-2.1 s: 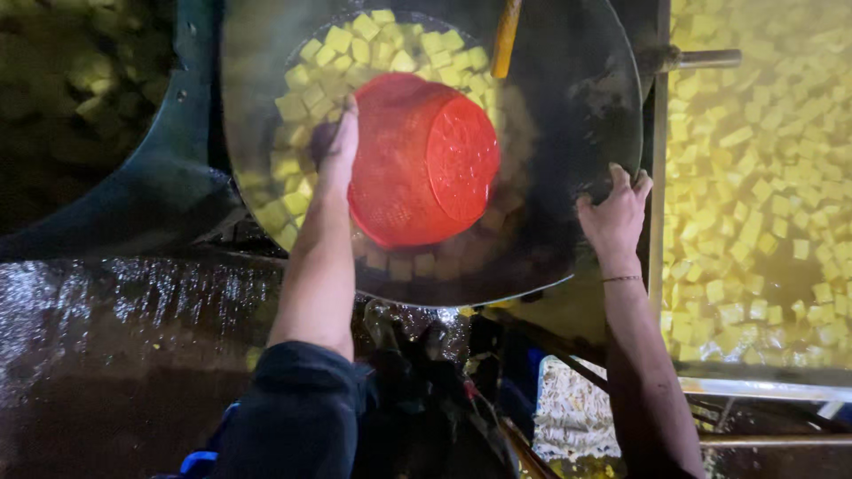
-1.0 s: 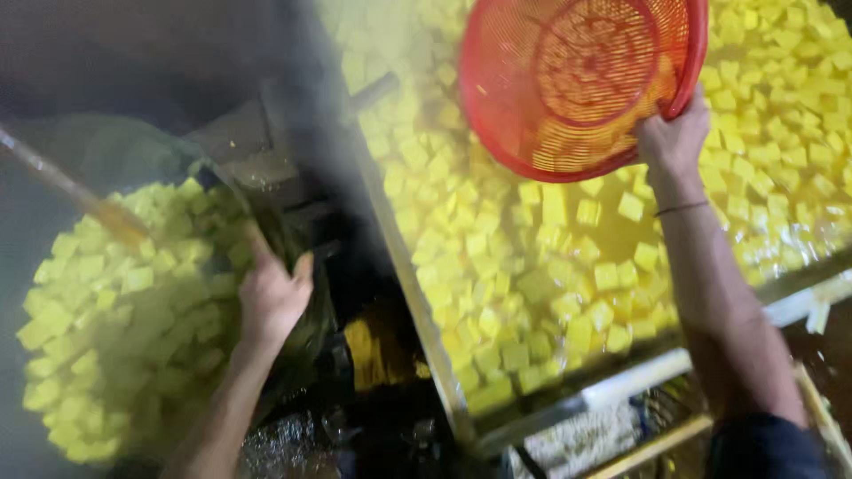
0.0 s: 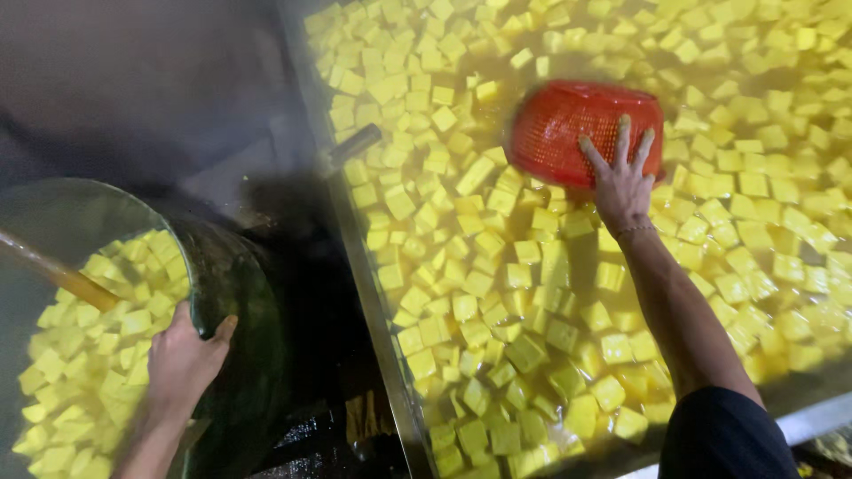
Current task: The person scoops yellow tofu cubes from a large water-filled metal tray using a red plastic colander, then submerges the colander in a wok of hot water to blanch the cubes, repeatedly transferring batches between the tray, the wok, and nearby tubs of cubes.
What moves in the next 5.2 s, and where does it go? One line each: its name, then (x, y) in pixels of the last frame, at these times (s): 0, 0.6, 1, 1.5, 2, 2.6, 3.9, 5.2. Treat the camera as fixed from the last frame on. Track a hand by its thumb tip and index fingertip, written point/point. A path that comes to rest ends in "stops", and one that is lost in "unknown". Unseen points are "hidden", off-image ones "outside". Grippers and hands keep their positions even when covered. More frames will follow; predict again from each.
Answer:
red plastic colander: (583, 134) (657, 250) (642, 301) (608, 287) (602, 270) (586, 250) (623, 282) (201, 331)
left hand: (233, 319)/(200, 302) (280, 319)/(250, 290) (288, 323)/(252, 287) (273, 323)/(236, 311) (257, 323)/(218, 307) (254, 309)/(209, 288) (557, 343)/(544, 305) (250, 403)/(273, 387)
right hand: (606, 177)/(583, 139) (609, 263)/(659, 223) (627, 283)/(662, 263) (620, 258)/(642, 248) (637, 237)/(646, 219) (638, 253)/(658, 229) (703, 337)/(720, 286) (153, 311)/(105, 268)

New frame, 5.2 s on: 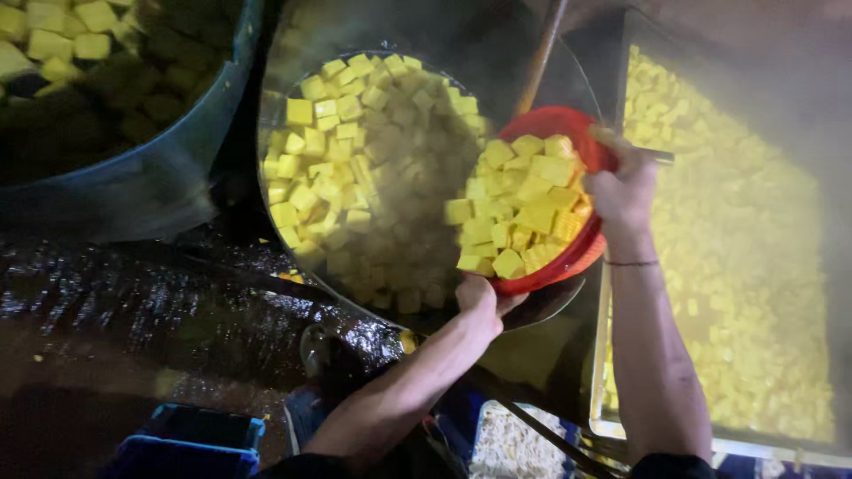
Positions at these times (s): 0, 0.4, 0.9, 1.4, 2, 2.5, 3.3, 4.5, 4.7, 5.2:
red plastic colander: (543, 202) (526, 180) (631, 121) (454, 150) (431, 201) (593, 159) (765, 221) (699, 313) (694, 332) (656, 344)
left hand: (471, 266)/(490, 266) (518, 265)/(530, 272) (464, 299)/(453, 297) (398, 215)/(351, 217) (359, 208)/(357, 198) (451, 180)/(411, 127) (547, 224)/(541, 191) (562, 242)/(551, 188) (582, 243)/(598, 183) (571, 249)/(585, 200)
right hand: (587, 178)/(591, 130) (456, 158)/(448, 138) (684, 211)/(688, 185) (527, 170)/(522, 148) (487, 200)/(510, 165) (624, 242)/(646, 213) (795, 252)/(824, 229) (665, 325)/(708, 310) (664, 330)/(707, 329) (673, 337)/(673, 344)

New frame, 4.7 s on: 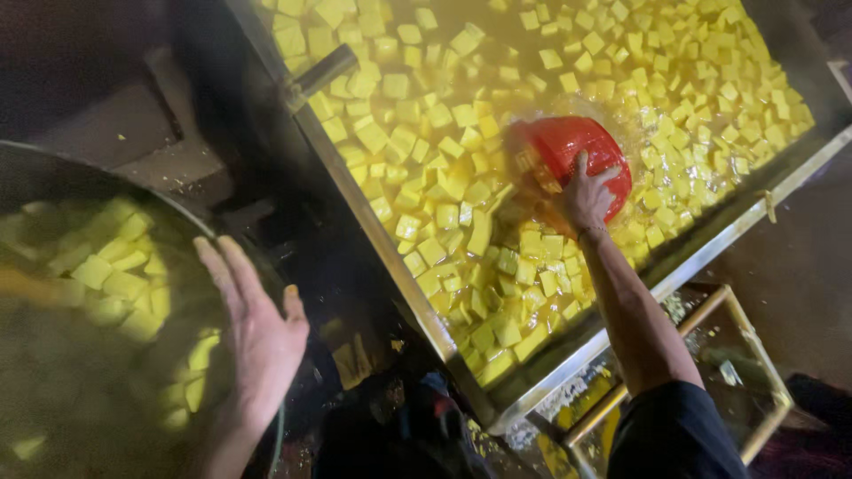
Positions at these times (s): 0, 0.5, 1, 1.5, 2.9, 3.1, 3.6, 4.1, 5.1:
red plastic colander: (572, 166) (548, 208) (536, 192) (526, 174) (564, 169) (566, 179) (333, 270) (102, 366) (42, 220)
left hand: (292, 285)/(212, 225) (295, 295)/(243, 238) (249, 306)/(207, 255) (239, 304)/(203, 258) (537, 212)/(510, 187) (530, 246)/(503, 215) outside/(236, 425) outside/(134, 459) (195, 412)/(223, 380)
right hand: (542, 191)/(585, 150) (557, 189)/(566, 192) (546, 154)/(551, 136) (548, 157)/(557, 135) (614, 196)/(621, 160) (624, 207)/(628, 165) (508, 225)/(484, 156) (207, 277)/(151, 215) (145, 225)/(29, 158)

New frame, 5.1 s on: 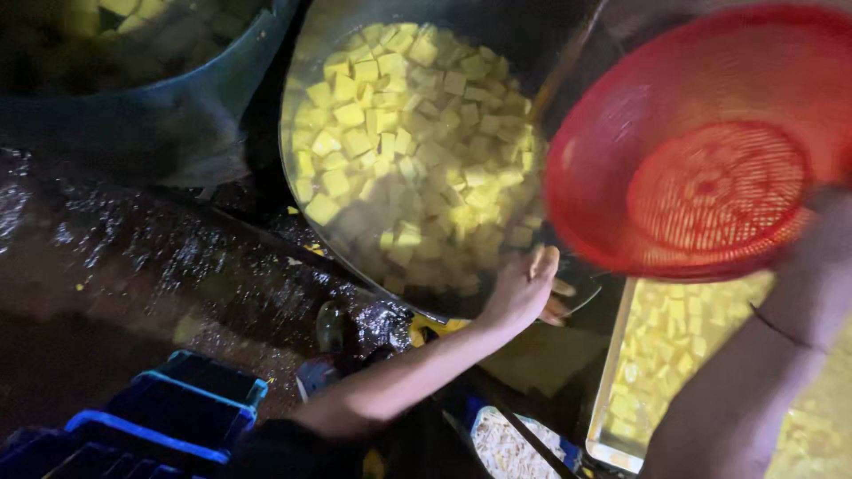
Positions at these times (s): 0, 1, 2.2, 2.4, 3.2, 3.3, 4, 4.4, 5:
red plastic colander: (706, 146) (731, 241) (835, 399) (805, 393) (720, 402) (710, 400) (687, 367) (686, 347) (685, 339)
left hand: (550, 259)/(555, 260) (473, 257)/(450, 268) unknown
right hand: (765, 194)/(788, 144) (718, 329)/(738, 310) (800, 402)/(836, 379) (760, 388)/(798, 377) (686, 388)/(737, 397) (687, 387)/(736, 397) (710, 360)/(731, 361) (717, 349)/(731, 342) (716, 366)/(728, 361)

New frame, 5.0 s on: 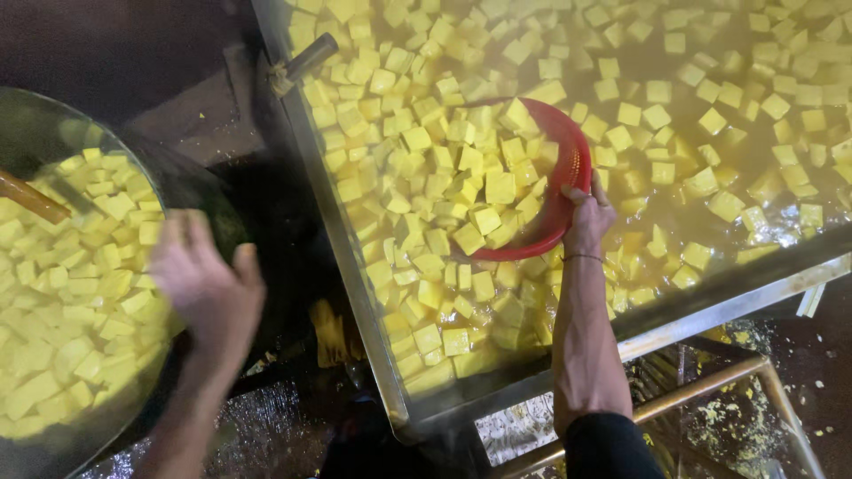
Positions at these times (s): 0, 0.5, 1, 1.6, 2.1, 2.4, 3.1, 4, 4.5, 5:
red plastic colander: (522, 180) (522, 183) (544, 182) (96, 217) (87, 259) (95, 231) outside (328, 267) (47, 216) (129, 280)
left hand: (250, 245)/(193, 212) (479, 203)/(459, 195) (489, 228)/(480, 212) (18, 393)/(53, 339) (86, 363)/(110, 358) (187, 314)/(203, 304) (155, 295)/(188, 265) (130, 395)/(119, 422) outside (51, 345)/(55, 329)
right hand: (566, 182)/(589, 158) (580, 190)/(596, 168) (621, 213)/(644, 159) (273, 194)/(263, 80) (148, 206)/(106, 128) (17, 196)/outside outside (345, 328)/(336, 280) (132, 230)/(110, 163) (190, 231)/(210, 197)

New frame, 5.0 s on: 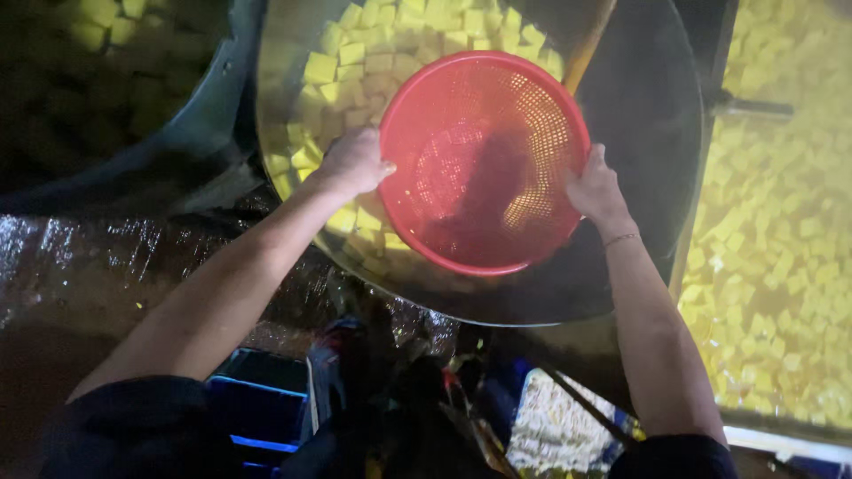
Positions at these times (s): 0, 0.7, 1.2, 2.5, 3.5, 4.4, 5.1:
red plastic colander: (485, 162) (578, 155) outside outside outside outside outside
left hand: (391, 166)/(388, 152) (486, 126)/(439, 73) outside unknown
right hand: (564, 165)/(589, 149) (664, 211)/(672, 183) outside outside outside unknown

